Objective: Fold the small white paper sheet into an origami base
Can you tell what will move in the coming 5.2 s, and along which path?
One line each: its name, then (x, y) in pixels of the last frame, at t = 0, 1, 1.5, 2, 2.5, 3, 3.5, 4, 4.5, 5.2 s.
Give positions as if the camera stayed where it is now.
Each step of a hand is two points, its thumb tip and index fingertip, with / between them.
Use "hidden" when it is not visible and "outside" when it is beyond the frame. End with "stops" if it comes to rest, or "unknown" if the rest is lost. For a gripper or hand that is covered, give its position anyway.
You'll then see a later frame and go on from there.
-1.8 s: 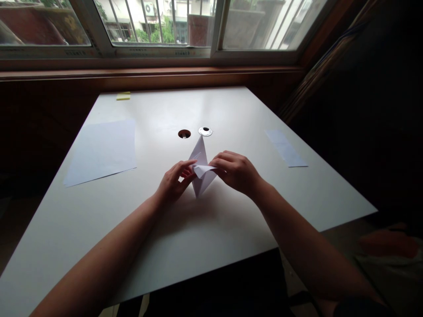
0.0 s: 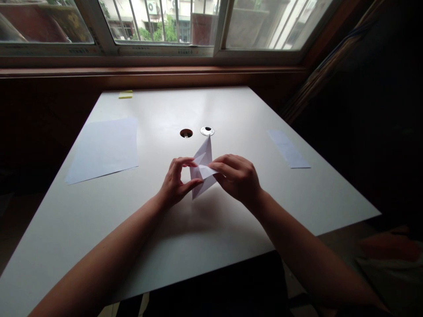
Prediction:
folded white origami paper: (203, 171) (207, 176) (210, 181) (211, 183) (211, 182) (211, 182) (211, 186) (214, 189) (217, 195) (220, 193)
left hand: (202, 182)/(195, 161) (192, 172)/(198, 169) (195, 178)/(199, 177) (197, 179)/(197, 184) (195, 179)/(198, 181) (192, 182)/(194, 184) (193, 193)/(198, 194) (203, 196)/(196, 197) (203, 184)/(208, 173) (207, 190)/(203, 187)
right hand: (215, 170)/(210, 170) (219, 166)/(216, 166) (215, 169)/(218, 171) (214, 169)/(217, 173) (215, 167)/(217, 171) (217, 168)/(218, 172) (222, 171)/(219, 173) (226, 171)/(222, 170) (220, 172)/(218, 174) (214, 169)/(211, 159)

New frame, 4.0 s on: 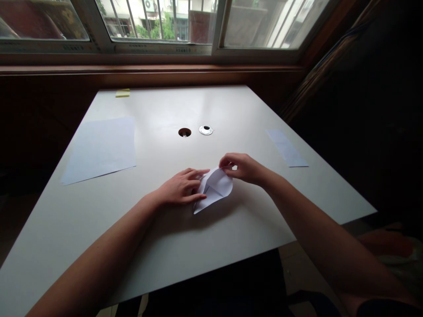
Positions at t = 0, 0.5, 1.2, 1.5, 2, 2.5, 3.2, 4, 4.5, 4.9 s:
folded white origami paper: (214, 188) (217, 194) (220, 192) (218, 185) (207, 167) (206, 171) (203, 174) (197, 177) stops
left hand: (203, 195)/(196, 196) (203, 183)/(207, 173) (206, 189)/(203, 187) (205, 185)/(200, 185) (200, 178)/(194, 179) (199, 178)/(195, 173) (194, 180)/(195, 156) (191, 176)/(182, 175) (188, 171)/(180, 170) (192, 170)/(187, 164)
right hand: (226, 170)/(222, 169) (220, 171)/(218, 173) (214, 168)/(210, 158) (220, 160)/(220, 144) (212, 176)/(215, 161) (214, 181)/(211, 166) (214, 183)/(207, 168) (208, 189)/(210, 187) (208, 189)/(209, 186) (209, 189)/(204, 173)

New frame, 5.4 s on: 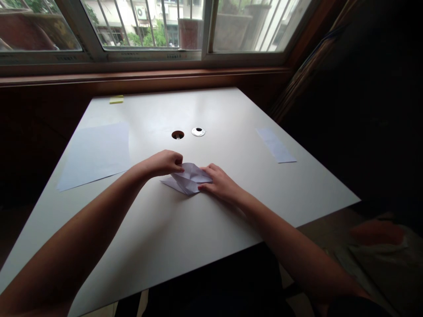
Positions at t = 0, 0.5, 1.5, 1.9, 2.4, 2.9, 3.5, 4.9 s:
folded white origami paper: (188, 180) (185, 186) (185, 190) (187, 189) (198, 188) (194, 191) (194, 187) (197, 180)
left hand: (183, 171)/(177, 171) (190, 177)/(181, 173) (177, 174)/(176, 179) (180, 174)/(179, 177) (190, 189)/(195, 181) (186, 200)/(194, 185) (183, 192)/(194, 181) (188, 187)/(198, 184)
right hand: (199, 185)/(196, 171) (197, 179)/(199, 180) (198, 182)/(197, 185) (203, 181)/(201, 183) (209, 181)/(205, 181) (201, 197)/(195, 182) (203, 199)/(194, 181) (204, 188)/(200, 186)

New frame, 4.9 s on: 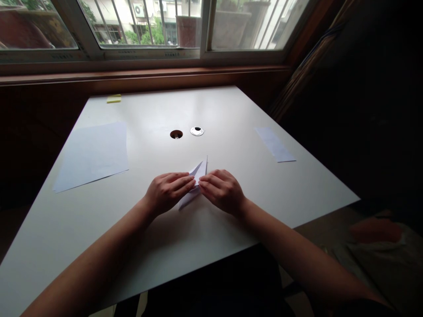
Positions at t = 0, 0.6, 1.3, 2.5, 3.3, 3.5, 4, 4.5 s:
folded white origami paper: (196, 180) (196, 181) (196, 190) (195, 186) (190, 194) (188, 194) (188, 195) (181, 194)
left hand: (187, 188)/(197, 184) (183, 190)/(192, 179) (178, 193)/(187, 194) (180, 178)/(180, 168) (183, 175)/(174, 153) (180, 169)/(177, 155) (185, 175)/(183, 175) (179, 168)/(179, 169)
right hand: (203, 188)/(199, 187) (206, 190)/(206, 191) (203, 187)/(202, 183) (202, 185)/(203, 175) (198, 187)/(198, 184) (199, 187)/(198, 185) (198, 186)/(198, 186) (186, 185)/(190, 186)

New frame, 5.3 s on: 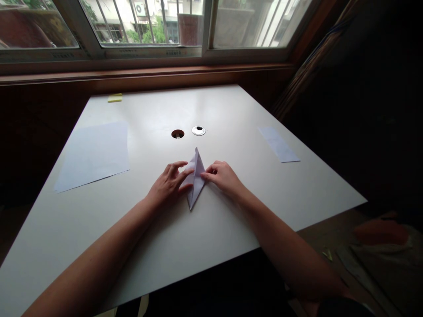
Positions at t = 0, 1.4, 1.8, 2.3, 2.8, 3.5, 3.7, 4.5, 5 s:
folded white origami paper: (195, 179) (199, 174) (201, 173) (203, 173) (203, 168) (196, 169) (193, 176) (195, 177) (192, 173)
left hand: (191, 185)/(195, 171) (195, 208)/(209, 199) (193, 208)/(206, 205) (190, 206)/(198, 205) (191, 191)/(194, 182) (181, 177)/(188, 172) (182, 178)/(189, 175) (181, 179)/(188, 176) (178, 177)/(183, 172)
right hand: (202, 174)/(204, 176) (203, 173)/(207, 152) (206, 167)/(208, 152) (209, 165)/(215, 146) (208, 164)/(221, 144) (208, 167)/(205, 158) (202, 177)/(195, 174) (209, 174)/(203, 172) (219, 168)/(214, 165)

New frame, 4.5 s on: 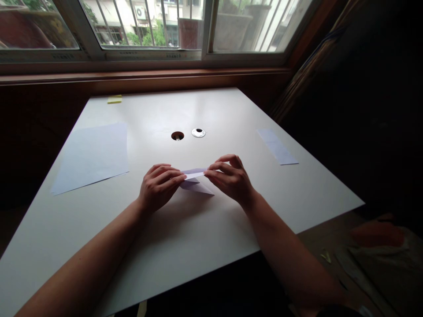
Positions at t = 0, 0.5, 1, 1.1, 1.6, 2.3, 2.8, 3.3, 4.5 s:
folded white origami paper: (195, 180) (192, 176) (193, 173) (195, 174) (202, 180) (199, 184) (198, 202) (207, 211) (201, 184)
left hand: (181, 182)/(188, 179) (178, 179)/(184, 175) (182, 186)/(187, 183) (185, 187)/(190, 185) (193, 194)/(195, 191) (190, 187)/(195, 181) (191, 184)/(194, 176) (193, 182)/(192, 180) (181, 184)/(186, 185)
right hand: (210, 177)/(204, 174) (219, 170)/(214, 168) (220, 163)/(220, 153) (210, 172)/(214, 155) (215, 167)/(211, 158) (209, 172)/(212, 154) (203, 176)/(205, 163) (196, 180)/(195, 181) (207, 181)/(198, 185)

